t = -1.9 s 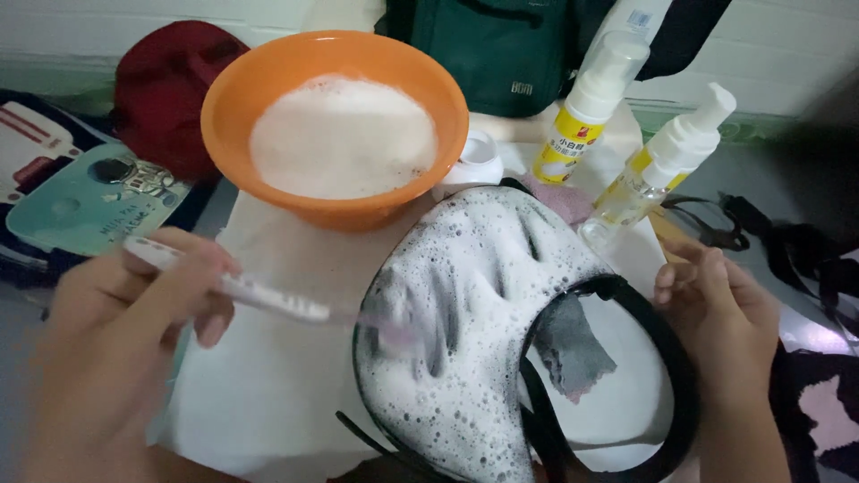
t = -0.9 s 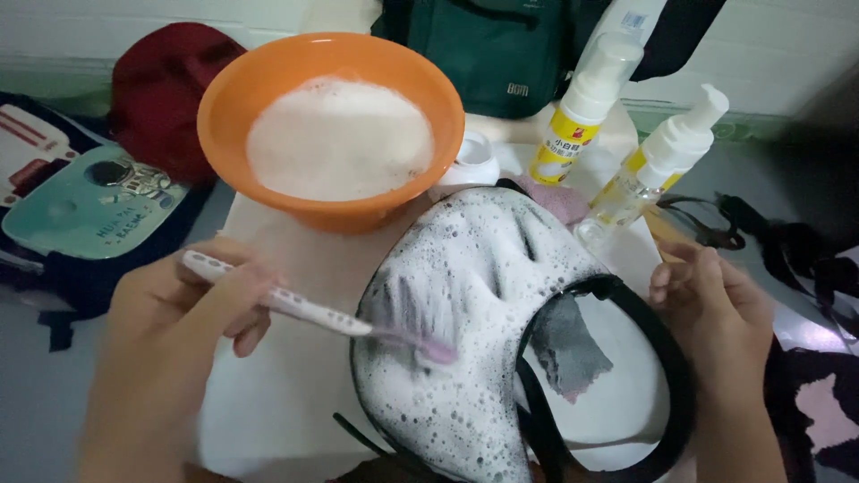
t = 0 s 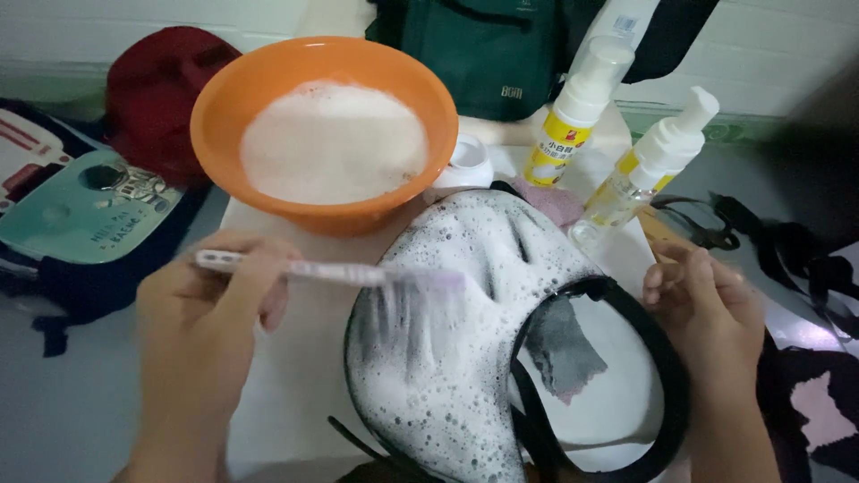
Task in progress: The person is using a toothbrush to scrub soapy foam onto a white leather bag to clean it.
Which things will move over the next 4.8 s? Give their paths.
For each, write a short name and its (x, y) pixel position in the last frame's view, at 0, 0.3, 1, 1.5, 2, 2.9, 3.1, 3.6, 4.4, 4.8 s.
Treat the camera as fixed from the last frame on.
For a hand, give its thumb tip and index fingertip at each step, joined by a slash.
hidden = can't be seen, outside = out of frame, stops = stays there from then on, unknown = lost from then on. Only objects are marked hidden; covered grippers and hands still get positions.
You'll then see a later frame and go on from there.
white and pink toothbrush: (330, 272) (352, 249) (398, 284) (431, 259) (364, 240) (387, 277) (345, 266) (296, 278) (283, 293) (262, 324)
left hand: (280, 248)/(305, 267) (306, 240)/(329, 253) (349, 266)/(368, 273) (393, 250)/(411, 256) (321, 230)/(339, 225) (339, 261)/(362, 268) (293, 250)/(316, 256) (237, 238)/(264, 269) (217, 254)/(250, 277) (193, 261)/(214, 289)
right hand: (694, 249)/(658, 251) (693, 246)/(658, 251) (695, 250)/(659, 253) (696, 245)/(654, 246) (692, 249)/(656, 252) (701, 249)/(660, 254) (697, 250)/(656, 253) (696, 251)/(659, 255) (694, 251)/(662, 287) (698, 252)/(662, 253)

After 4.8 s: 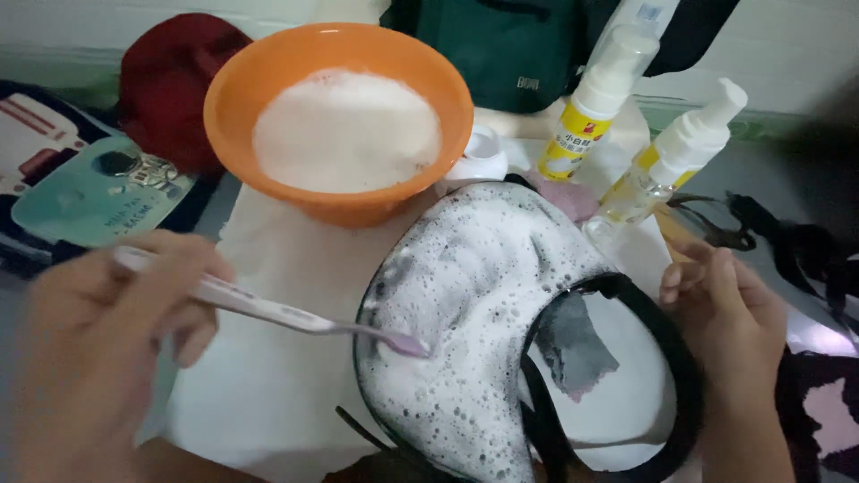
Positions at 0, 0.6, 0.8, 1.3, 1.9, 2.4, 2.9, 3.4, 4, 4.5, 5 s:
white and pink toothbrush: (272, 311) (276, 283) (263, 291) (301, 271) (366, 274) (356, 261) (379, 242) (434, 231) (459, 213) (350, 224) (297, 248)
left hand: (205, 246)/(225, 275) (204, 237)/(232, 261) (196, 223)/(228, 273) (232, 216)/(263, 263) (304, 249)/(329, 273) (295, 239)/(319, 258) (321, 228)/(344, 251) (395, 213)/(405, 236) (419, 192)/(437, 213) (295, 187)/(326, 226) (213, 191)/(260, 234)

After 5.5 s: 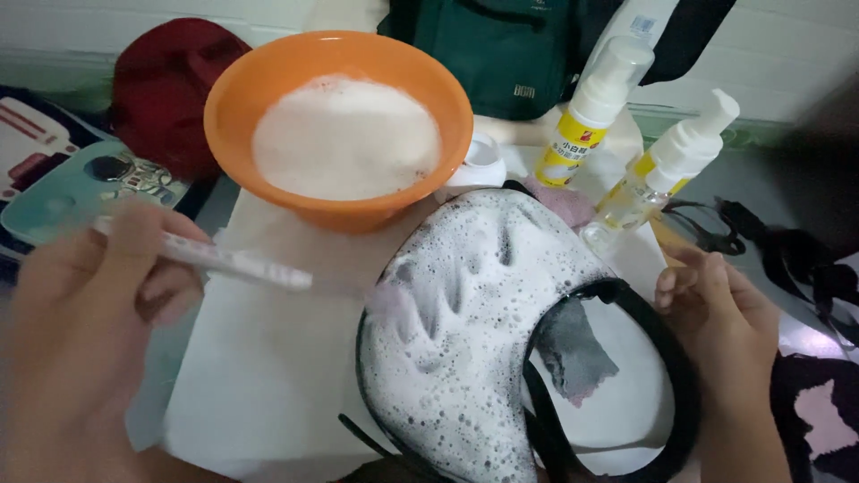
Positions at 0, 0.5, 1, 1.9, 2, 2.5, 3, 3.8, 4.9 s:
white and pink toothbrush: (251, 267) (266, 268) (279, 261) (282, 269) (291, 252) (286, 252) (277, 266) (358, 255) (432, 236)
left hand: (150, 192)/(215, 246) (176, 197)/(230, 246) (198, 203)/(237, 235) (213, 203)/(249, 238) (208, 199)/(241, 236) (191, 199)/(240, 240) (189, 211)/(234, 255) (295, 233)/(315, 248) (389, 233)/(399, 237)
right hand: (710, 254)/(671, 254) (707, 255)/(671, 257) (706, 259)/(674, 282) (708, 254)/(670, 255) (706, 255)/(672, 279) (706, 254)/(673, 261) (707, 254)/(669, 254) stops

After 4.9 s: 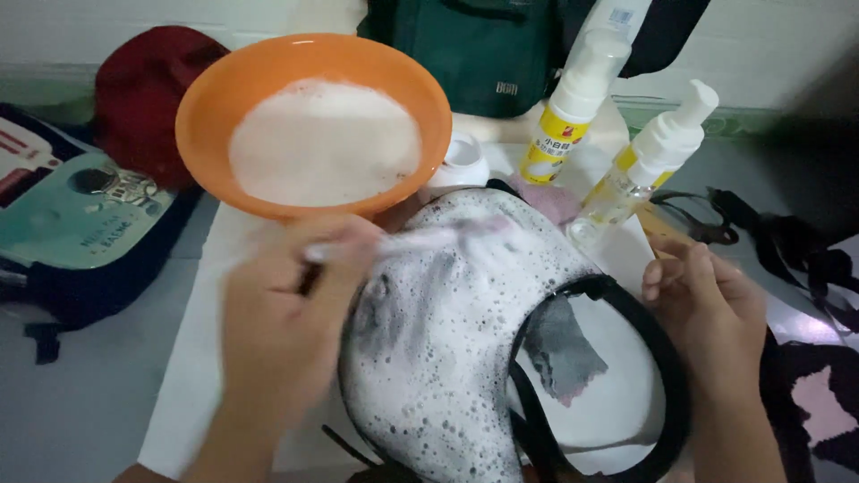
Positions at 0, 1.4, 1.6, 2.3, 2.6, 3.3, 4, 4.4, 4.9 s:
white and pink toothbrush: (409, 240) (299, 290) (317, 299) (211, 310) (218, 276) (241, 299) (294, 326) (330, 276) (344, 282)
left hand: (364, 239)/(376, 242) (218, 323)/(272, 288) (263, 313)/(289, 288) (141, 262)/(184, 292) (138, 240)/(182, 254) (170, 243)/(200, 277) (232, 273)/(244, 339) (269, 259)/(294, 279) (293, 256)/(297, 293)

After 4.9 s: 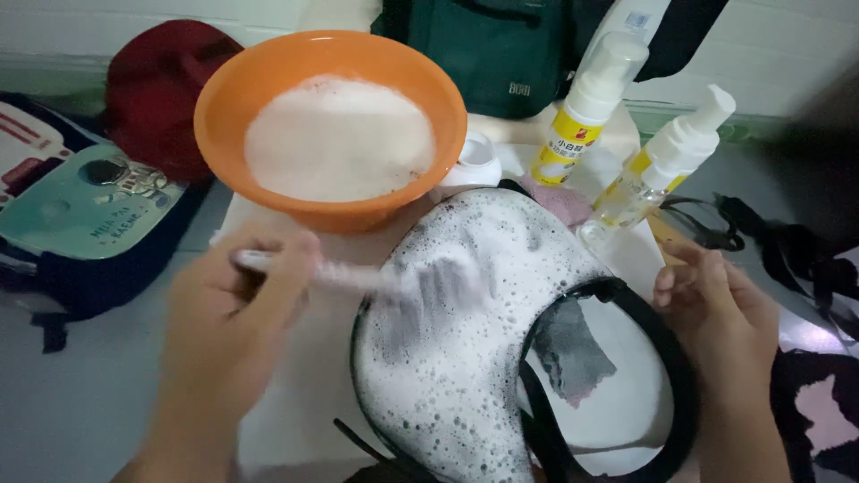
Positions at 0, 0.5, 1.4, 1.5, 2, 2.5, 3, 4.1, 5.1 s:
white and pink toothbrush: (356, 276) (354, 291) (400, 250) (415, 228) (343, 252) (337, 288) (340, 293) (263, 293) (266, 288)
left hand: (306, 248)/(310, 286) (297, 261)/(315, 282) (364, 241)/(375, 244) (375, 221)/(384, 215) (297, 241)/(321, 243) (296, 270)/(304, 268) (287, 263)/(305, 283) (194, 236)/(223, 261) (200, 229)/(219, 255)

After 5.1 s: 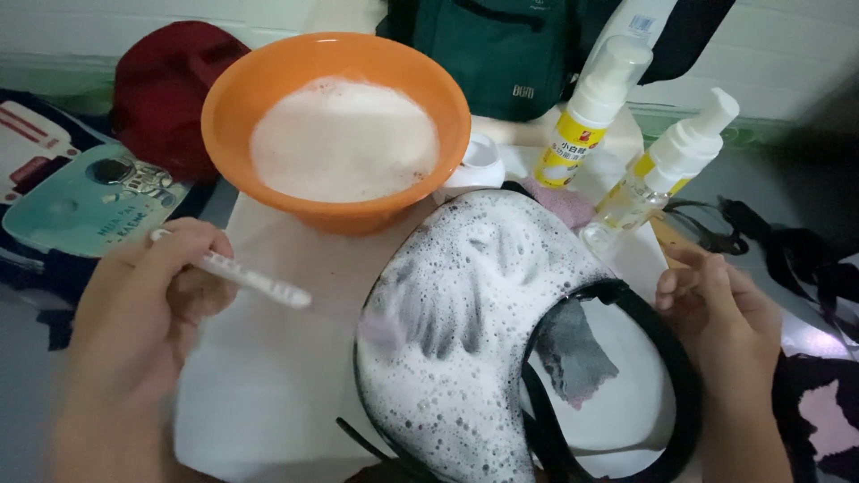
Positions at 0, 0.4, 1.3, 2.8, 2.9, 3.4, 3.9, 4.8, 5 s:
white and pink toothbrush: (272, 287) (275, 269) (282, 266) (294, 314) (300, 364) (336, 279) (321, 336) (322, 276) (257, 319)
left hand: (209, 229)/(227, 254) (213, 221)/(231, 244) (225, 223)/(230, 251) (223, 257)/(257, 294) (250, 276)/(266, 326) (270, 241)/(293, 294) (252, 269)/(275, 300) (245, 244)/(276, 270) (196, 249)/(226, 291)

